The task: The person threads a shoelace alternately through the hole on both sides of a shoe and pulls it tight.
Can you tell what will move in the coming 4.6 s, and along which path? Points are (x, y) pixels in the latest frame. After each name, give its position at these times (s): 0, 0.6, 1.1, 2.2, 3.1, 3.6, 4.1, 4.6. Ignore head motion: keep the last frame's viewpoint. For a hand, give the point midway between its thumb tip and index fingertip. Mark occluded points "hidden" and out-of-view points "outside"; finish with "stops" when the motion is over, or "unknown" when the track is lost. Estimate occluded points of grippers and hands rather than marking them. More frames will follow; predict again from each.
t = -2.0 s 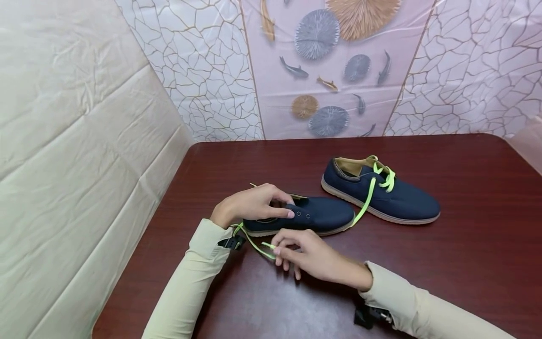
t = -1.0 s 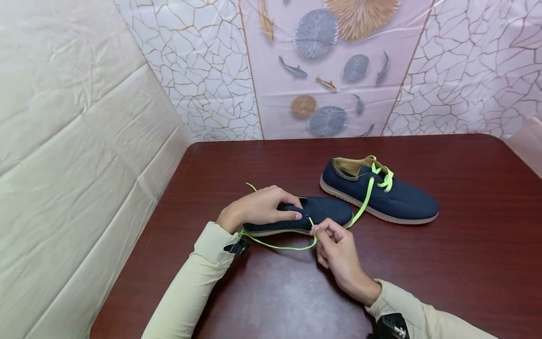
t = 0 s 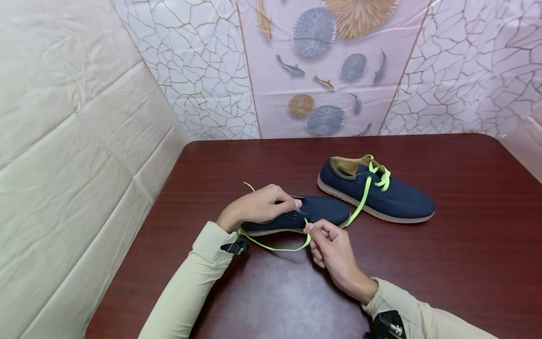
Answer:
neon green shoelace: (274, 249) (276, 249) (278, 251) (293, 234) (304, 212) (303, 209) stops
left hand: (297, 213) (309, 210) (309, 218) (307, 196) (295, 149) (276, 125) (277, 127) (298, 155)
right hand: (310, 229) (310, 228) (309, 229) (316, 221) (316, 222) (317, 220) (317, 219) (325, 191)

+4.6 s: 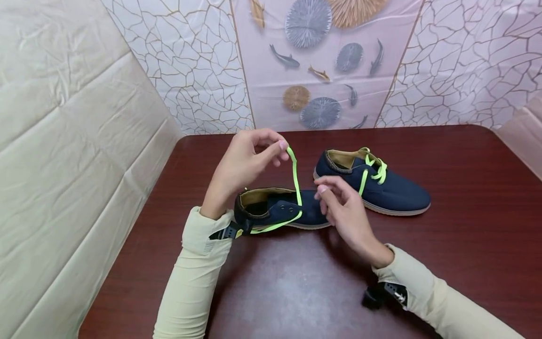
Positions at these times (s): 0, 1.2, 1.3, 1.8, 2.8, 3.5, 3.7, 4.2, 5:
left hand: (293, 149) (307, 166) (303, 169) (300, 186) (297, 184) (298, 187) (297, 184) (301, 189) (293, 155)
right hand: (321, 185) (315, 172) (316, 173) (315, 180) (305, 200) (301, 198) (300, 198) (302, 198) (307, 199)

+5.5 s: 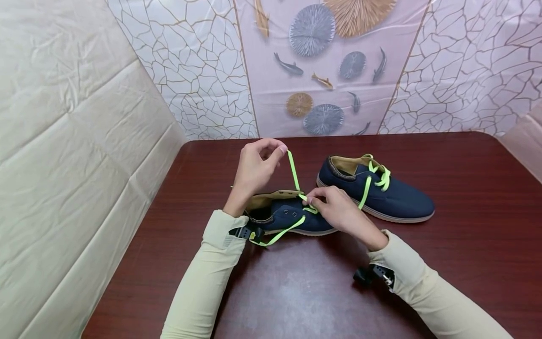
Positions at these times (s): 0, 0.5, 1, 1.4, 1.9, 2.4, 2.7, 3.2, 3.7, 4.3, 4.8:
left hand: (290, 149) (287, 142) (284, 138) (286, 135) (288, 132) (289, 130) (287, 129) (283, 126) (282, 124) (283, 124) (277, 120)

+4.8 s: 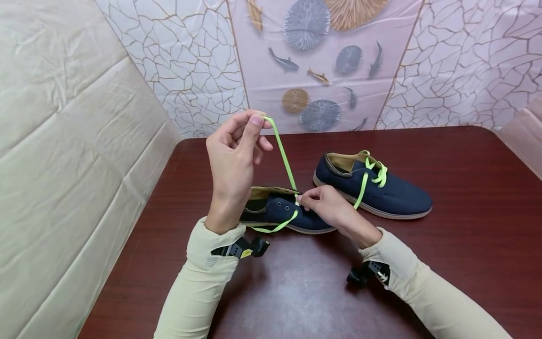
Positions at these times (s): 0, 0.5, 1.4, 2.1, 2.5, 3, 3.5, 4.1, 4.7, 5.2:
neon green shoelace: (295, 191) (295, 191) (292, 190) (295, 193) (295, 194) (295, 195) (293, 195) (288, 198) (288, 200) (284, 201)
left hand: (270, 117) (264, 114) (282, 129) (305, 184) (290, 190) (286, 205) stops
right hand: (305, 204) (308, 203) (303, 182) (305, 183) (301, 187) (300, 195) (296, 200) (292, 209) (292, 217) (289, 216)

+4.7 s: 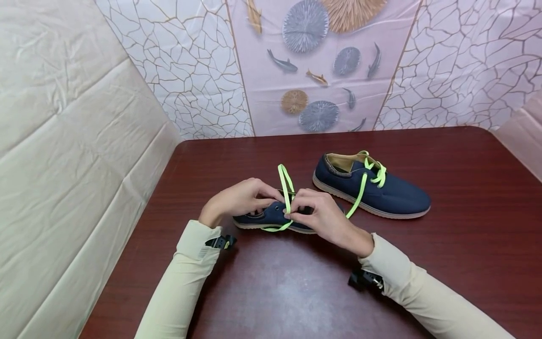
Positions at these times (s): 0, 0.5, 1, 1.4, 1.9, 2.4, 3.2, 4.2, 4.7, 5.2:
left hand: (286, 204) (284, 207) (277, 197) (271, 180) (263, 160) (257, 150) (249, 142) (262, 157) (249, 180) (253, 177)
right hand: (292, 216) (289, 216) (290, 220) (289, 220) (290, 213) (294, 204) (293, 213) (297, 207) (300, 207) (301, 223)

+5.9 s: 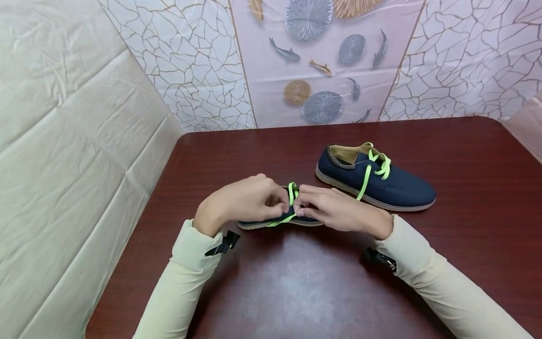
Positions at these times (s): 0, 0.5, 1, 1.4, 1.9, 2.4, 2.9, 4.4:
neon green shoelace: (290, 201) (292, 198) (295, 200) (292, 198) (292, 196) (291, 195) (289, 192) (290, 185)
left hand: (285, 208) (291, 219) (290, 212) (294, 202) (295, 197) (288, 200) (278, 200) (271, 170)
right hand: (304, 214) (303, 210) (304, 206) (303, 202) (298, 196) (300, 196) (308, 193) (310, 191)

